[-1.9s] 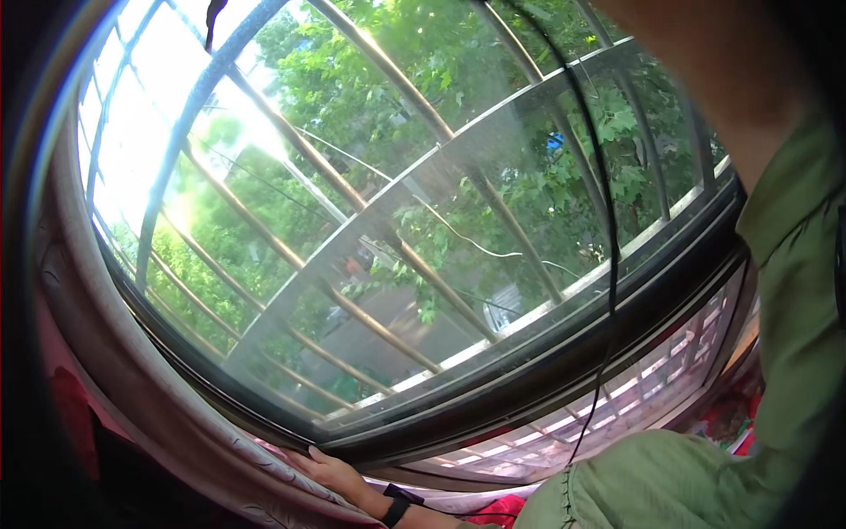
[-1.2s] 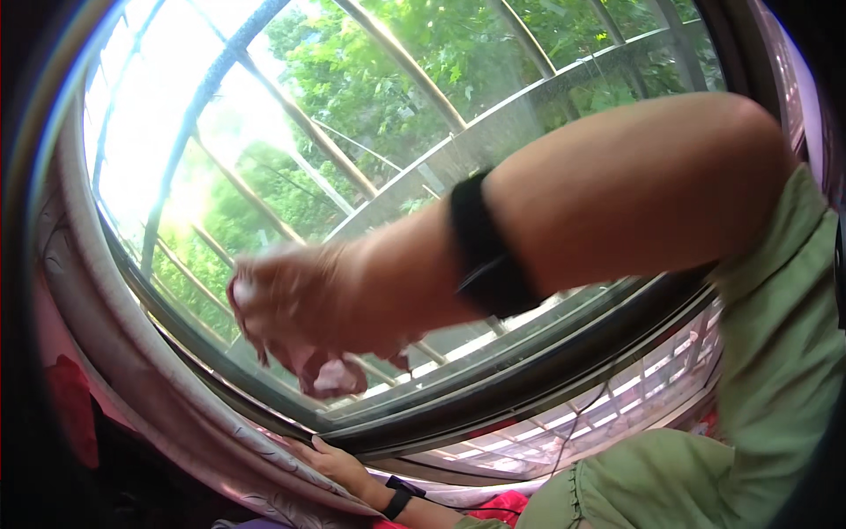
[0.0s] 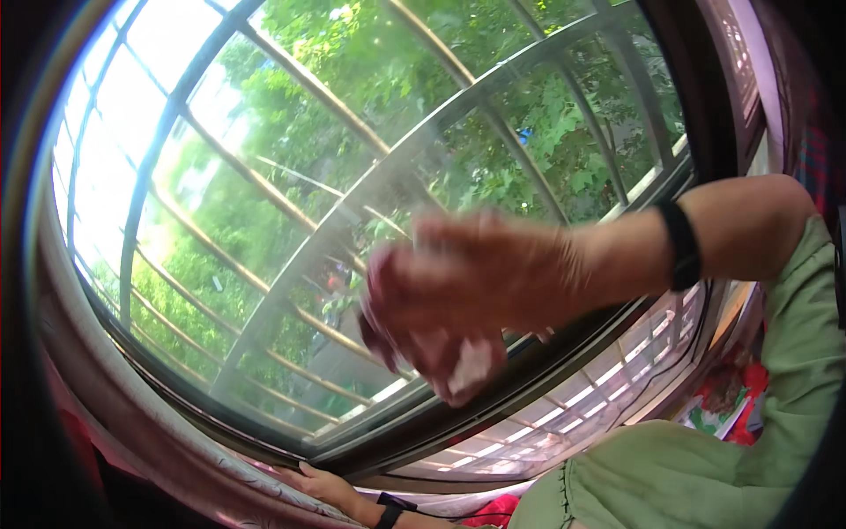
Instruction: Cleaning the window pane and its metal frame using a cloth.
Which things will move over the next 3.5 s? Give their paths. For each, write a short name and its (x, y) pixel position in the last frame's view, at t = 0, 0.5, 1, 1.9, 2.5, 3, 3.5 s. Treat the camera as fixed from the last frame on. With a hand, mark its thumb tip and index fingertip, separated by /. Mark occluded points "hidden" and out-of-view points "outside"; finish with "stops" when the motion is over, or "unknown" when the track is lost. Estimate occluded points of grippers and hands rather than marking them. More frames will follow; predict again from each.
pink-purple cleaning cloth: (430, 344) (341, 117) (281, 200) (224, 322) (335, 248) (621, 154) (514, 364)
leaf-patterned curtain: (178, 456) (179, 461) (175, 462) (197, 481) (198, 477) (224, 496) (241, 495)
left hand: (302, 466)/(268, 466) (303, 466)/(270, 469) (288, 467)/(279, 471) (304, 467)/(269, 469) (298, 467)/(269, 469) (293, 468)/(266, 472) (317, 446)/(289, 441)
right hand: (443, 305)/(396, 292) (331, 391)/(262, 359) (304, 470)/(275, 467) (216, 416)/(203, 396) (342, 194)/(288, 185) (591, 59)/(573, 27) (437, 412)/(406, 409)

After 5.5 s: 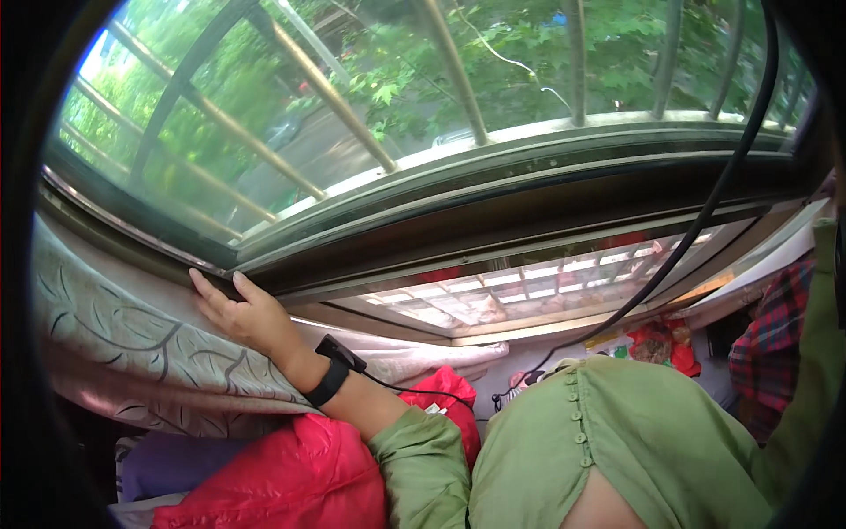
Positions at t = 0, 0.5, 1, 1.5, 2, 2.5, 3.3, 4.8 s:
pink-purple cleaning cloth: hidden hidden (126, 245) (169, 196) (78, 214) (246, 176) (304, 237) (325, 225)
leaf-patterned curtain: (145, 350) (134, 347) (135, 364) (142, 373) (134, 362) (144, 370) (147, 378) (143, 384)
left hand: (234, 275)/(192, 269) (236, 293)/(197, 275) (228, 319)/(191, 315) (223, 327)/(183, 323) (226, 326)/(187, 318) (225, 328)/(189, 318) (229, 332)/(202, 309) (222, 335)/(196, 312)

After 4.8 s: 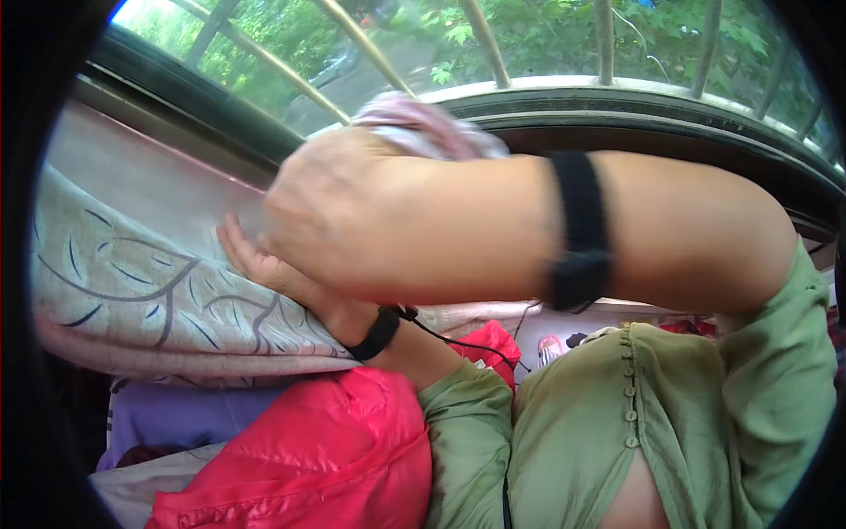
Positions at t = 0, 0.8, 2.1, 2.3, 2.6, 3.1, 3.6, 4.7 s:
pink-purple cleaning cloth: (423, 127) (383, 132) (645, 160) (530, 53) (349, 141) (489, 101) (754, 170) (819, 178)
leaf-patterned curtain: (152, 291) (157, 308) (157, 311) (157, 309) (153, 310) (161, 312) (178, 314) (181, 258)
left hand: (258, 240)/(231, 211) (260, 246)/(232, 220) (257, 248)/(235, 219) (257, 243)/(235, 217) (262, 239)/(238, 217) (261, 241)/(237, 218) (260, 238)/(237, 215) (298, 168)/(248, 149)
right hand: (313, 253)/(316, 230) (331, 214)/(323, 205) (670, 171)/(665, 161) (471, 236)/(429, 226) (332, 239)/(319, 225) (430, 205)/(421, 189) (770, 181)/(763, 161) (827, 197)/(819, 174)

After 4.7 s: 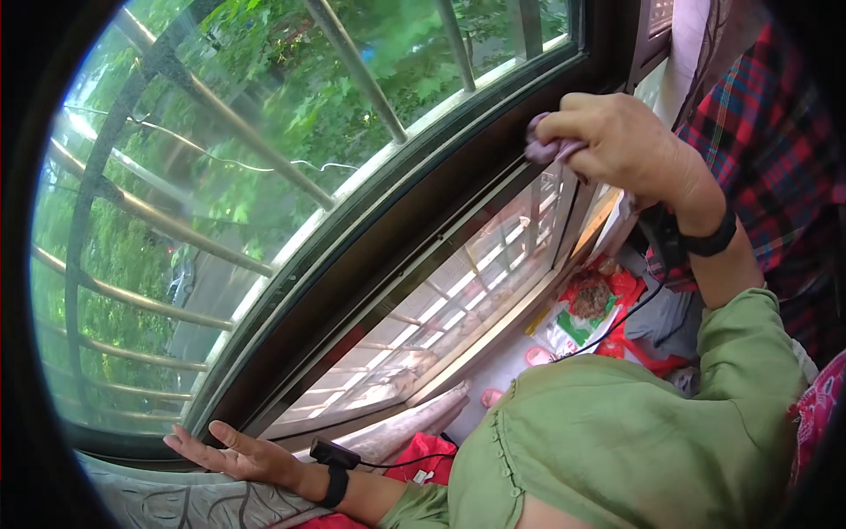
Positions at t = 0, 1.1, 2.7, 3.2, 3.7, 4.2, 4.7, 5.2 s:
pink-purple cleaning cloth: (549, 143) (393, 289) (505, 196) (470, 220) (608, 107) (608, 93) (589, 101) (514, 221)
brown-framed sliding window pane: (238, 159) (238, 159) (238, 159) (238, 159) (238, 159) (238, 159) (261, 76) (151, 271)
leaf-patterned curtain: (185, 503) (182, 499) (201, 485) hidden hidden hidden hidden hidden
left hand: (209, 426)/(177, 425) (219, 412)/(184, 406) (231, 419)/(193, 406) (232, 422)/(191, 415) (223, 413)/(183, 417) (219, 413)/(171, 432) (224, 411)/(173, 426) (286, 405)/(204, 388)
right hand: (567, 148)/(547, 139) (434, 305)/(395, 278) (526, 192)/(500, 173) (521, 234)/(495, 219) (614, 109)/(602, 97) (605, 86)/(618, 74) (581, 108)/(584, 84) (521, 237)/(500, 197)

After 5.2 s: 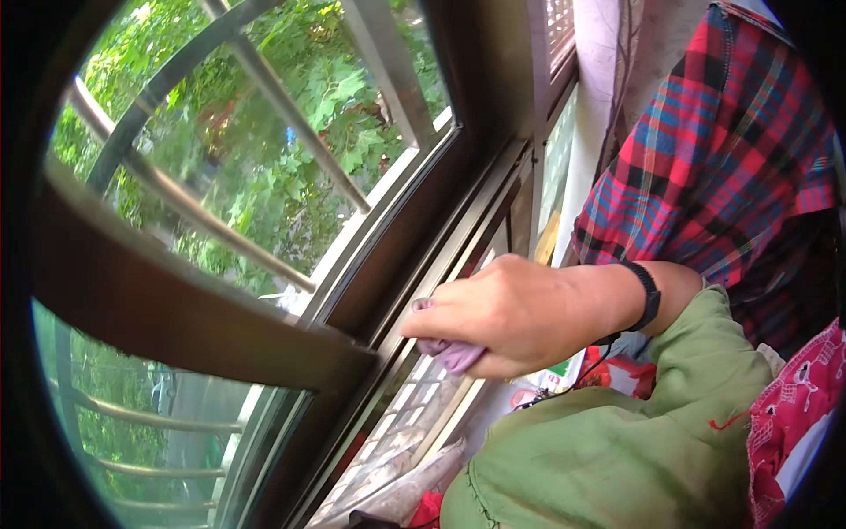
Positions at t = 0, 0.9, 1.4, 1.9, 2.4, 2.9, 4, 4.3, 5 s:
pink-purple cleaning cloth: (447, 348) (529, 152) (537, 170) (528, 192) (505, 287) (476, 280) (468, 247) (477, 252) (505, 179)
brown-framed sliding window pane: (145, 423) outside stops
left hand: outside (289, 483)/(206, 506) (263, 481)/(206, 515) (241, 488)/(205, 514) (237, 487)/(194, 512) (243, 485)/(199, 506) (230, 510)/outside (229, 517)/outside (267, 486)/(217, 504)
right hand: (457, 359)/(427, 330) (537, 165)/(524, 143) (524, 159)/(519, 140) (515, 173)/(499, 158) (463, 239)/(446, 232) (437, 215)/(410, 205) (468, 254)/(457, 226) (476, 243)/(456, 239) (503, 186)/(493, 166)

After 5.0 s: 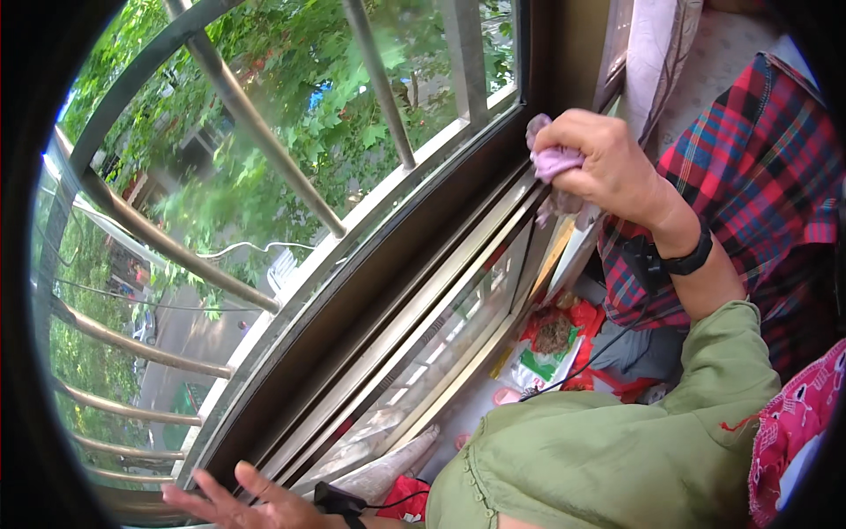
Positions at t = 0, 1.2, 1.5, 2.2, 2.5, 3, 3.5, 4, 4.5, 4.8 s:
pink-purple cleaning cloth: (555, 161) (562, 161) (592, 157) (524, 142) (529, 142) (556, 150) (551, 148) (557, 178) (400, 219) (485, 135)
brown-framed sliding window pane: (225, 192) (237, 171) (211, 185) (214, 189) (214, 189) (214, 189) (212, 182) (145, 133) hidden hidden
leaf-patterned curtain: hidden hidden hidden hidden hidden hidden (202, 499) (144, 521) hidden hidden
left hand: (245, 458)/(187, 476) (245, 408)/(153, 405) (250, 429)/(147, 432) unknown
right hand: (553, 168)/(546, 146) (555, 164)/(551, 143) (582, 143)/(578, 118) (527, 136)/(534, 128) (528, 132)/(526, 122) (492, 82)/(489, 77) (501, 85)/(491, 83) (502, 114)/(495, 104) (408, 217)/(376, 202) (414, 67)/(397, 64)

